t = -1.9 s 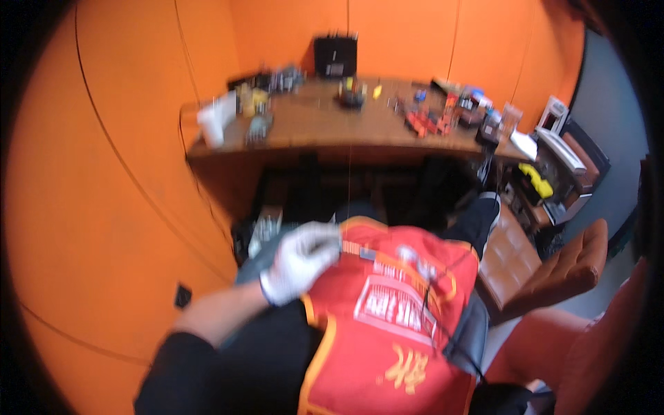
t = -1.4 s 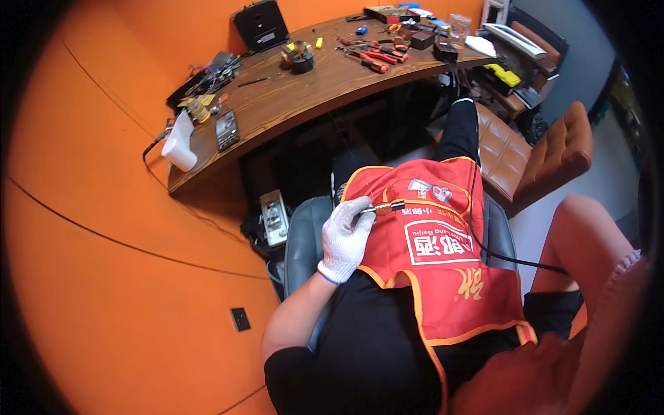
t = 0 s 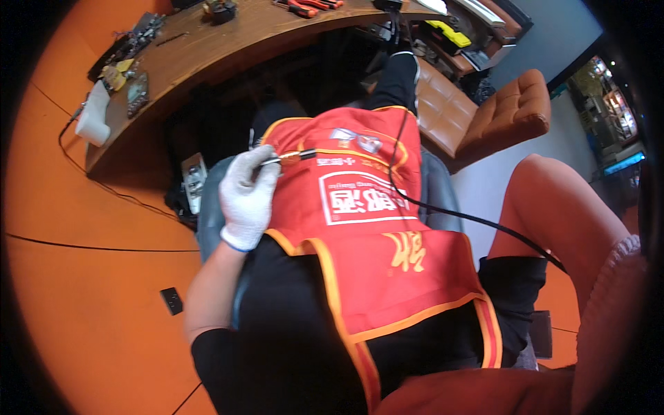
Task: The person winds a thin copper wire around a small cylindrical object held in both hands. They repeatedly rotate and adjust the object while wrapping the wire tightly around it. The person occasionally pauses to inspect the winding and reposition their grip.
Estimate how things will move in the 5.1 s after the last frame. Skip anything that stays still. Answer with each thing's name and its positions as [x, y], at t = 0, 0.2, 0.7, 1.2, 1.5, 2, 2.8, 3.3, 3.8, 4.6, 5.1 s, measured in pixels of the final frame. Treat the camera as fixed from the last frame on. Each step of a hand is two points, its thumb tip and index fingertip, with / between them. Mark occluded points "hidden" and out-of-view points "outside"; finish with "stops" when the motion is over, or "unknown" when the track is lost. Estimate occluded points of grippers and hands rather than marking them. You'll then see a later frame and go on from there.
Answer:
small dark core wound with copper wire: [289, 158] [292, 153] [294, 145] [288, 150] [284, 153] [284, 152] [282, 147] [295, 154] [297, 154] [292, 157] [296, 162]
left hand: [275, 166]/[272, 151] [276, 161]/[273, 147] [276, 154]/[273, 138] [262, 134]/[257, 118] [270, 168]/[266, 153] [270, 165]/[266, 149] [263, 157]/[258, 139] [280, 165]/[280, 148] [283, 166]/[284, 149] [286, 170]/[286, 148] [292, 171]/[289, 148]
right hand: [379, 167]/[354, 139] [388, 162]/[364, 135] [399, 152]/[373, 125] [516, 147]/[526, 123] [551, 125]/[563, 101] [531, 133]/[545, 107] [340, 117]/[333, 106] [315, 148]/[304, 141] [319, 142]/[304, 137] [315, 152]/[302, 144] [313, 157]/[303, 148]

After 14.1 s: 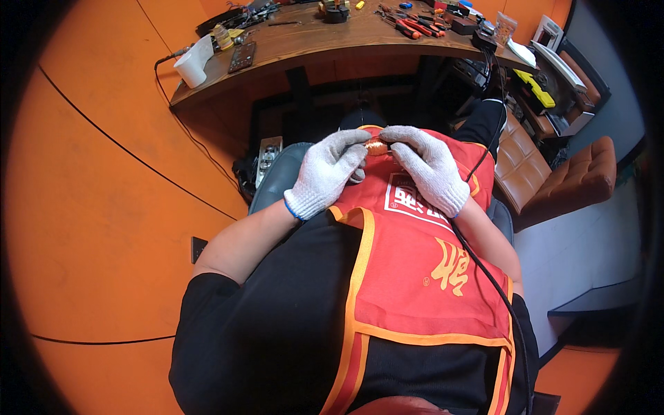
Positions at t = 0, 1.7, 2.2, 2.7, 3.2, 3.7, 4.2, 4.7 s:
left hand: [360, 152]/[365, 139] [362, 150]/[367, 135] [366, 156]/[370, 140] [367, 159]/[370, 140] [367, 159]/[368, 138] [355, 145]/[361, 134] [347, 148]/[352, 130] [347, 150]/[350, 127]

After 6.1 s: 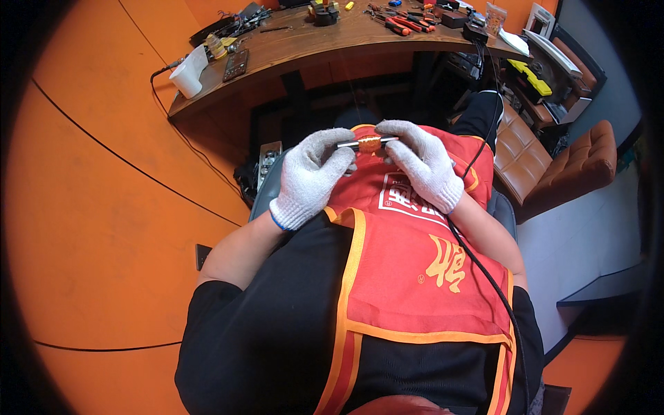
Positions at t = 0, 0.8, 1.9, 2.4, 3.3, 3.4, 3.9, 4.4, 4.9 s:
small dark core wound with copper wire: [368, 143] [366, 141] [362, 150] [364, 151] [364, 155] [365, 156] [368, 160] [366, 170] [365, 174]
left hand: [346, 152]/[349, 136] [346, 152]/[348, 132] [350, 160]/[351, 141] [349, 158]/[353, 141] [343, 154]/[351, 141] [344, 155]/[352, 140] [348, 163]/[353, 145] stops
right hand: [392, 144]/[379, 129] [391, 139]/[382, 124] [385, 159]/[381, 147] [386, 156]/[383, 145] [384, 169]/[380, 148] [378, 173]/[376, 143] [378, 176]/[374, 148] [372, 184]/[363, 158] [371, 187]/[365, 163]

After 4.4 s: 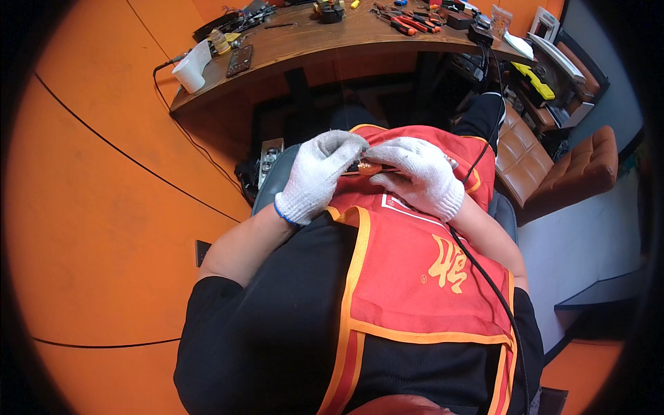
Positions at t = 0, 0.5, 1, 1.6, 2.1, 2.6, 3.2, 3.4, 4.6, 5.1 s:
small dark core wound with copper wire: [369, 168] [369, 172] [366, 173] [362, 163] [358, 160] [359, 160] [356, 159] [353, 160] [355, 157] [359, 163]
left hand: [354, 143]/[363, 144] [354, 144]/[359, 146] [356, 142]/[362, 147] [353, 142]/[356, 138] [353, 139]/[354, 137] [352, 139]/[353, 135] [352, 140]/[357, 142] [351, 134]/[357, 136] [354, 138]/[360, 141] [359, 144]/[365, 149]
right hand: [376, 183]/[367, 156] [374, 185]/[369, 161] [376, 186]/[365, 166] [384, 158]/[379, 156] [379, 163]/[372, 149] [381, 164]/[376, 146] [381, 168]/[370, 149] [380, 168]/[372, 146] [382, 163]/[381, 155] [379, 163]/[373, 146]

